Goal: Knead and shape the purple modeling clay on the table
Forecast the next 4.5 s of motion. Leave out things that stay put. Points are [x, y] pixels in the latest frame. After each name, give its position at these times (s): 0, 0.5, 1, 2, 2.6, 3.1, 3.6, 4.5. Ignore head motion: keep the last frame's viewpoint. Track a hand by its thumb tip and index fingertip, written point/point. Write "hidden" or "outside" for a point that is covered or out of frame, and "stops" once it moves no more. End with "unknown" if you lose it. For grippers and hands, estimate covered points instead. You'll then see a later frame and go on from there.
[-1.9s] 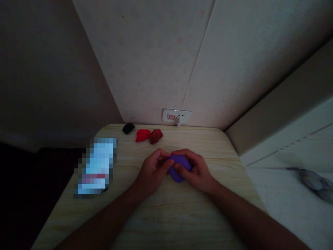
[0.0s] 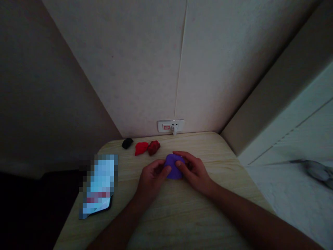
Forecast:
purple modeling clay: [174, 167] [169, 172] [170, 170] [175, 162] [174, 162] [174, 164] [167, 170] [169, 175]
left hand: [172, 166]/[171, 163] [171, 166]/[170, 167] [170, 164]/[170, 162] [173, 168]/[171, 163] [172, 167]/[170, 164] [170, 165]/[168, 165] [164, 162]/[165, 163] [173, 170]/[174, 163]
right hand: [177, 163]/[172, 154] [174, 171]/[168, 158] [167, 189]/[169, 157] [177, 163]/[178, 164] [177, 164]/[178, 161] [175, 165]/[171, 159] [171, 173]/[167, 158] [161, 193]/[163, 162]

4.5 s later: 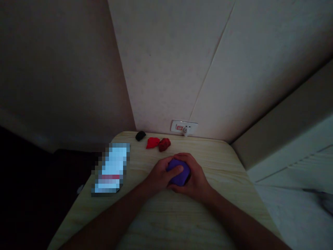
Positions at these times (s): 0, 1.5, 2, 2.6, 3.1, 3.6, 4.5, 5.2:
purple modeling clay: [178, 172] [179, 172] [180, 171] [179, 171] [180, 169] [179, 173] [175, 164] [175, 164]
left hand: [184, 168]/[183, 162] [188, 178]/[184, 169] [190, 182]/[185, 169] [188, 179]/[183, 168] [182, 172]/[182, 163] [185, 179]/[181, 163] [181, 166]/[180, 157] [180, 163]/[180, 158]
right hand: [169, 187]/[175, 159] [173, 188]/[174, 156] [173, 189]/[174, 158] [174, 186]/[173, 157] [174, 185]/[180, 153] [172, 198]/[172, 157] [182, 171]/[181, 154] [186, 171]/[183, 160]

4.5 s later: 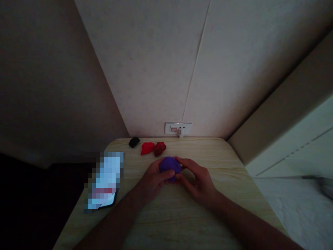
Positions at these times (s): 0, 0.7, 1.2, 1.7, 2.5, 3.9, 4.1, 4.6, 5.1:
left hand: [176, 171]/[176, 161] [175, 168]/[175, 162] [174, 167]/[174, 165] [175, 168]/[174, 164] [176, 170]/[175, 164] [178, 170]/[178, 168] [177, 169]/[176, 167] [178, 170]/[179, 167] [176, 170]/[177, 165]
right hand: [178, 176]/[175, 158] [182, 175]/[178, 165] [181, 175]/[176, 164] [182, 175]/[177, 164] [183, 176]/[177, 166] [181, 176]/[174, 164] stops

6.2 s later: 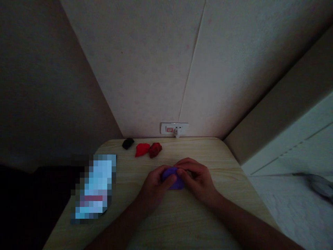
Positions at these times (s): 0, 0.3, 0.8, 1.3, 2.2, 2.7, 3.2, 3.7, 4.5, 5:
left hand: [177, 175]/[177, 174] [178, 177]/[175, 177] [172, 170]/[174, 168] [173, 171]/[173, 168] [172, 173]/[173, 174] [172, 173]/[174, 173] [173, 173]/[174, 171] stops
right hand: [178, 171]/[173, 172] [177, 172]/[175, 173] [179, 176]/[170, 163] [177, 178]/[170, 164] stops

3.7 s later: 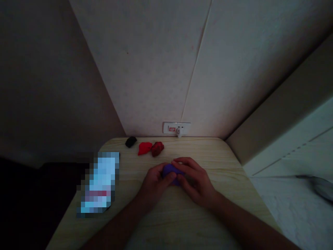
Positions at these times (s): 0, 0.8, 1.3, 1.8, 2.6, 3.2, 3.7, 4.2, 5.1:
left hand: [176, 173]/[177, 169] [178, 173]/[178, 170] [177, 172]/[178, 170] [177, 173]/[179, 172] [176, 173]/[182, 172] [177, 173]/[181, 171] [177, 174]/[181, 176] [174, 171]/[178, 168] [175, 172]/[178, 170]
right hand: [179, 177]/[172, 163] [179, 177]/[172, 164] [179, 177]/[172, 163] [179, 177]/[171, 167] [179, 179]/[171, 169] [179, 178]/[171, 166] [179, 179]/[169, 170] [180, 175]/[173, 162] [179, 176]/[173, 162]

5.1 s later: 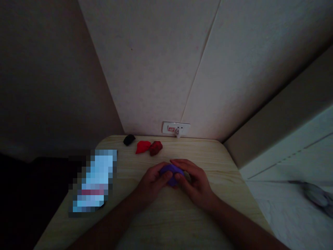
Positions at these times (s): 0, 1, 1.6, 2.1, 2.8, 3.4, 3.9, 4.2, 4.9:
left hand: [173, 172]/[176, 171] [175, 174]/[177, 177] [177, 175]/[177, 174] [173, 170]/[173, 171] [175, 173]/[174, 172] [176, 175]/[176, 173] [177, 178]/[177, 175] [176, 177]/[176, 173] [174, 175]/[175, 171]
right hand: [177, 176]/[172, 162] [176, 180]/[169, 165] [177, 180]/[171, 167] [176, 178]/[171, 162] [174, 182]/[169, 166] [174, 185]/[168, 167] [174, 187]/[167, 167] [167, 195]/[169, 163] [170, 192]/[170, 161]

